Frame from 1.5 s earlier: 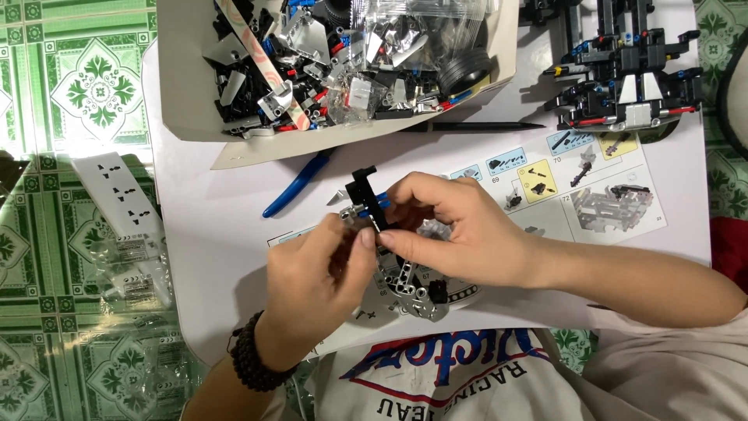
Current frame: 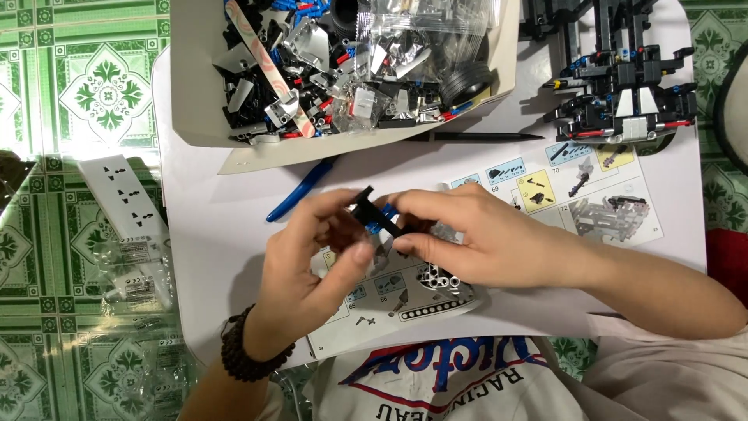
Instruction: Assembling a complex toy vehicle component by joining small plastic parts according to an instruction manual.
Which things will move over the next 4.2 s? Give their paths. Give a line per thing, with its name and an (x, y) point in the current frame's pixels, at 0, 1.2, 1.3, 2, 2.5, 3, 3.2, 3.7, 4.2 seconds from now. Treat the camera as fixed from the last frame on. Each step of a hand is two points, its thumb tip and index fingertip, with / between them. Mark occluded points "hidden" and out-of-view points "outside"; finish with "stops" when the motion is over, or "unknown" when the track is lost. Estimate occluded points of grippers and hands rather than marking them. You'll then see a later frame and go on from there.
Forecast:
black and silver toy subassembly: (403, 237) (403, 226) (402, 224) (398, 231) (404, 235) (471, 184) (508, 159) (512, 129) (516, 172)
blue connector pin: (374, 227) (370, 213) (369, 214) (364, 220) (374, 228) (435, 133) (483, 97) (419, 72) hidden
left hand: (367, 247)/(357, 197) (364, 225)/(356, 244) (361, 224)/(359, 244) (372, 227)/(369, 263) (382, 237)/(352, 244) (439, 148)/(415, 190) (485, 112)/(457, 165) (403, 96)/(422, 23) (444, 133)/(446, 123)
right hand: (398, 244)/(377, 228) (395, 226)/(395, 225) (396, 224)/(395, 217) (395, 233)/(392, 231) (401, 239)/(403, 239) (450, 150)/(461, 172) (499, 118)/(504, 138) (507, 105)/(497, 108) (464, 170)/(444, 157)

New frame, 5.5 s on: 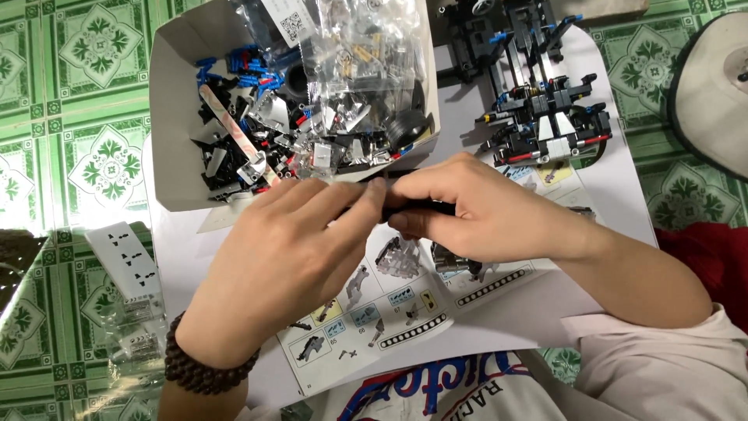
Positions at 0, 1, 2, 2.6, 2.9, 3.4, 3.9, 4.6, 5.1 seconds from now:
black and silver toy subassembly: (428, 213) (405, 237) (384, 258) (381, 280) (372, 287) (369, 288) (369, 280) (374, 283) (379, 285)
curved silver fender panel: hidden (269, 295) (331, 255) (326, 248) (337, 268) (340, 267) (337, 261) (347, 261) (347, 264)
left hand: (365, 223)/(378, 193) (299, 295)/(271, 321) (324, 266)/(325, 215) (331, 260)/(306, 212) (324, 255)/(333, 204) (329, 253)/(328, 201) (333, 255)/(326, 205) (352, 267)/(341, 215) (367, 272)/(350, 209)
right hand: (391, 220)/(414, 229) (387, 218)/(371, 188) (363, 229)/(344, 225) (360, 253)/(341, 246) (369, 250)/(362, 243) (368, 257)/(364, 253) (362, 255)/(363, 248) (366, 255)/(376, 248) (369, 262)/(374, 255)

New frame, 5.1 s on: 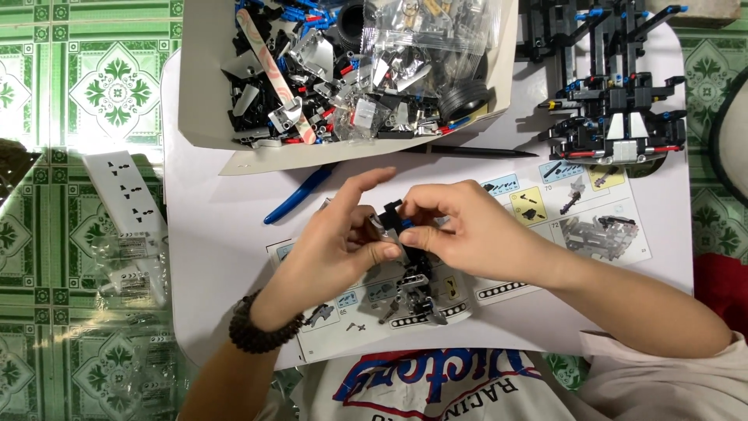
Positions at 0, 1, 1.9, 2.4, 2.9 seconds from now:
curved silver fender panel: (383, 236) (390, 257) (388, 256) (391, 244) (397, 247)
left hand: (404, 249)/(393, 177) (385, 245)/(378, 233) (391, 245)/(372, 241) (370, 235)/(365, 218) (383, 239)/(371, 225)
right hand: (401, 237)/(408, 231) (414, 240)/(394, 236) (410, 246)/(404, 246) (405, 227)/(397, 216) (402, 239)/(415, 243)

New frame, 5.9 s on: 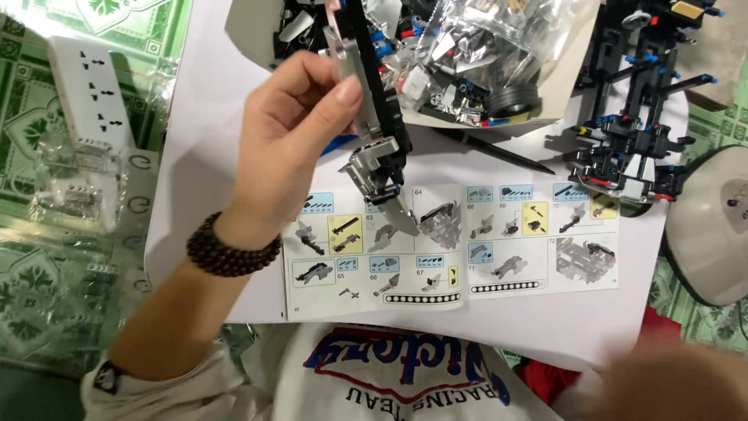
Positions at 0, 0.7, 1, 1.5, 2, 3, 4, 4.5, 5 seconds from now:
black and silver toy subassembly: (374, 117) (315, 100) (317, 94) (336, 133) (339, 146) (333, 119) stops
curved silver fender panel: (354, 88) (288, 85) (288, 89) (301, 118) (306, 127) (300, 110) stops
left hand: (353, 89)/(354, 99) (296, 95)/(288, 98) (298, 106)/(293, 48) (311, 130)/(317, 58) (308, 146)/(328, 70) (304, 117)/(305, 64) (311, 126)/(312, 66) (308, 121)/(303, 63) (307, 121)/(304, 63)
right hand: (582, 389)/(590, 386) (485, 224)/(481, 213) (488, 221)/(482, 212) (487, 223)/(478, 212) (486, 224)/(477, 212) (489, 220)/(480, 211) (446, 256)/(439, 228) stops

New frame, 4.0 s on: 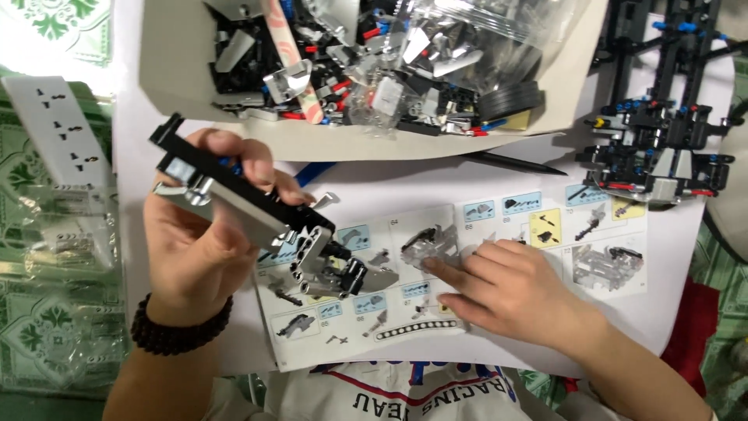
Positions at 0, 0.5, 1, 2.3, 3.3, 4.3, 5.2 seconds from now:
black and silver toy subassembly: (275, 210) (280, 205) (274, 205) (260, 166) (269, 175) (274, 183) (272, 189)
curved silver fender panel: (228, 210) (237, 203) (231, 203) (202, 170) (210, 175) (214, 179) (213, 185)
left hand: (240, 224)/(227, 150) (239, 211)/(220, 140) (236, 215)/(219, 145) (195, 183)/(180, 102) (203, 182)/(197, 111) (208, 193)/(196, 125) (208, 199)/(198, 131)
right hand: (442, 296)/(431, 267) (444, 294)/(431, 264) (445, 294)/(430, 263) (427, 320)/(426, 286) (410, 333)/(390, 278) stops

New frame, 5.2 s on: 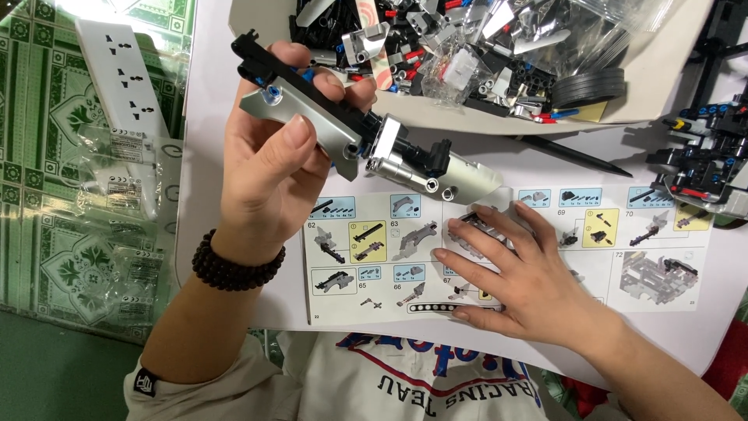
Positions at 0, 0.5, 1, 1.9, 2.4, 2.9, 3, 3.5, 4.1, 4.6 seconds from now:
black and silver toy subassembly: (362, 131) (363, 131) (366, 135) (493, 233) (495, 227) (542, 202) (549, 196) (551, 206) (544, 209) (526, 217)
curved silver fender panel: (309, 118) (311, 121) (314, 124) (465, 233) (473, 229) (493, 188) (498, 176) (503, 181) (496, 178) (481, 188)
small silver angled piece: hidden hidden hidden hidden hidden (401, 169) (401, 169) (385, 172) (421, 171) (434, 213)
left hand: (304, 130)/(303, 62) (305, 131)/(306, 61) (315, 135)/(314, 67) (469, 252)/(462, 202) (468, 240)/(454, 204) (370, 145)/(379, 136) (380, 154)/(378, 142) (371, 165)/(374, 166) (407, 178)/(405, 170) (432, 217)/(445, 218)
right hand: (451, 312)/(437, 252) (452, 311)/(439, 253) (455, 312)/(442, 253) (533, 280)/(537, 232) (554, 260)/(571, 210) (591, 247)/(621, 207) (596, 242)/(631, 203) (599, 260)/(642, 225) (586, 264)/(626, 225) (559, 274)/(597, 219)

